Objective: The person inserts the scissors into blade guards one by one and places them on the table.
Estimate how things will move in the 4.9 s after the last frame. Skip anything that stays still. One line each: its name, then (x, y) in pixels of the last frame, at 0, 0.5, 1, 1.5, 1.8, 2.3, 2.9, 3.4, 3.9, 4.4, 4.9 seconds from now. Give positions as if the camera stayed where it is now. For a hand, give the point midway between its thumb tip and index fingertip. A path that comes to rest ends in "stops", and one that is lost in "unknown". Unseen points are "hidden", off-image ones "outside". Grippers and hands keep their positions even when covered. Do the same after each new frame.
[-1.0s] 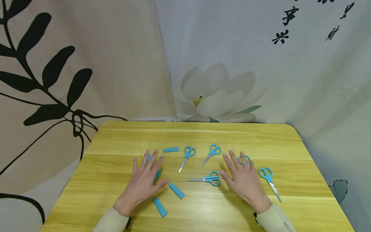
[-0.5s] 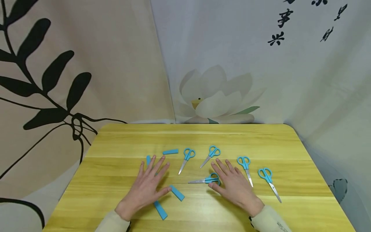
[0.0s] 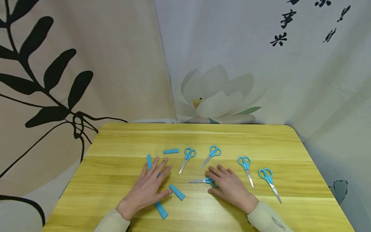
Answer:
blue-handled scissors: (208, 181) (210, 182) (218, 181) (219, 179) (220, 180) (217, 177) (212, 176) (211, 176) (209, 174) (205, 172) (203, 172)
blue blade guard: (177, 192) (177, 192) (177, 192) (179, 195) (178, 194) (178, 179) (182, 173) (184, 173) (186, 173) (188, 170) (189, 171)
left hand: (168, 178) (170, 181) (176, 190) (177, 195) (176, 194) (175, 179) (179, 173) (181, 172) (183, 172) stops
right hand: (203, 181) (207, 183) (215, 181) (216, 180) (217, 180) (215, 176) (211, 177) (209, 177) (207, 175) (202, 172) (199, 171)

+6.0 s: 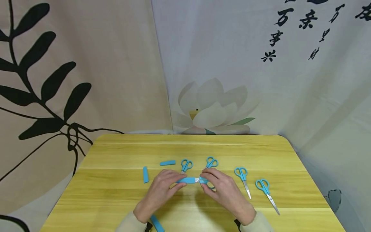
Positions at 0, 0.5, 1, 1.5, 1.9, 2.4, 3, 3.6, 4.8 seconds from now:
blue-handled scissors: (201, 180) (200, 181) (199, 181) (198, 181) (197, 180) (197, 180) (196, 180) (180, 176) (147, 160)
blue blade guard: (187, 180) (187, 181) (186, 180) (187, 181) (187, 179) (187, 180) (187, 181) (169, 176) (137, 160)
left hand: (184, 181) (184, 181) (184, 181) (184, 181) (184, 179) (184, 181) (185, 182) (167, 177) (138, 159)
right hand: (197, 181) (196, 181) (194, 181) (192, 181) (191, 180) (191, 180) (191, 180) (208, 172) (221, 173)

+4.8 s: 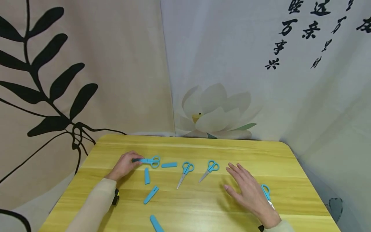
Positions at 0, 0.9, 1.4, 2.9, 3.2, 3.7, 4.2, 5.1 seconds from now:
blue-handled scissors: (268, 197) (268, 197) (268, 197) (271, 201) (271, 200) (269, 194) (257, 188) (247, 186)
blue blade guard: (157, 224) (157, 224) (157, 224) (157, 224) (157, 224) (157, 224) (157, 226) (165, 214)
left hand: (140, 160) (144, 162) (146, 174) (151, 181) (148, 184) (152, 200) (158, 221) (164, 215)
right hand: (223, 176) (238, 177) (253, 184) (263, 198) (264, 200) (264, 193) (253, 188) (242, 186)

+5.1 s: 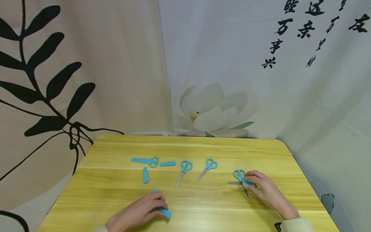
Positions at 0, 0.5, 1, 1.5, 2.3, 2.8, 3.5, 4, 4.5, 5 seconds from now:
blue-handled scissors: (245, 183) (240, 181) (229, 181) (217, 181) (213, 181) (211, 180) (205, 180) (203, 180) (202, 181) (200, 179)
blue blade guard: (165, 212) (176, 192) (181, 184) (183, 180) (187, 178) (187, 179) (188, 179) (189, 179) stops
left hand: (163, 213) (174, 192) (179, 184) (181, 179) (185, 178) (184, 179) (185, 179) (186, 179) (188, 181) (189, 178)
right hand: (239, 183) (234, 182) (223, 182) (212, 182) (208, 181) (205, 180) (199, 180) (198, 181) (197, 181) (195, 179)

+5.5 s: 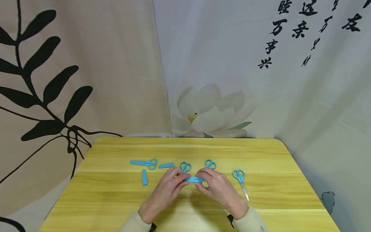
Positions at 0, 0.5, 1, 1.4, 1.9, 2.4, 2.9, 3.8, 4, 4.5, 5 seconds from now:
blue-handled scissors: (198, 180) (197, 184) (196, 184) (194, 184) (182, 184) (160, 182) (138, 177) (131, 175) (137, 176) (141, 178) (142, 178)
blue blade guard: (190, 180) (189, 184) (188, 183) (186, 183) (173, 183) (151, 182) (128, 176) (122, 174) (128, 175) (133, 177) (132, 177)
blue blade guard: (144, 177) (144, 177) (144, 177) (144, 177) (144, 177) (144, 177) (144, 177) (144, 177) (149, 179) (154, 179) (155, 179)
left hand: (187, 180) (187, 185) (186, 185) (182, 184) (171, 183) (151, 182) (129, 177) (123, 175) (128, 176) (133, 177) (134, 175)
right hand: (192, 181) (193, 185) (190, 184) (189, 181) (203, 174) (212, 174) (217, 175) (218, 176) (218, 176) (218, 177) (213, 176)

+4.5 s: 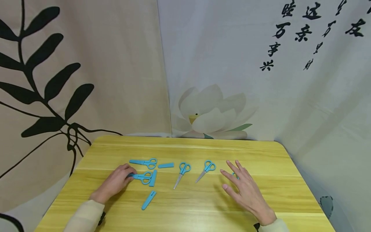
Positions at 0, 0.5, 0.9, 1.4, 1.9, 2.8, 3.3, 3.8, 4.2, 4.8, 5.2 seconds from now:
blue-handled scissors: (206, 170) (206, 170) (206, 170) (206, 170) (206, 171) (208, 172) (209, 173) (212, 177) (215, 180) (217, 179) (218, 180)
left hand: (132, 176) (133, 174) (136, 178) (139, 184) (140, 190) (149, 193) (152, 195) (152, 201) (155, 203) stops
right hand: (218, 178) (213, 177) (206, 172) (202, 168) (198, 169) (204, 173) (206, 174) (208, 178) (211, 180) stops

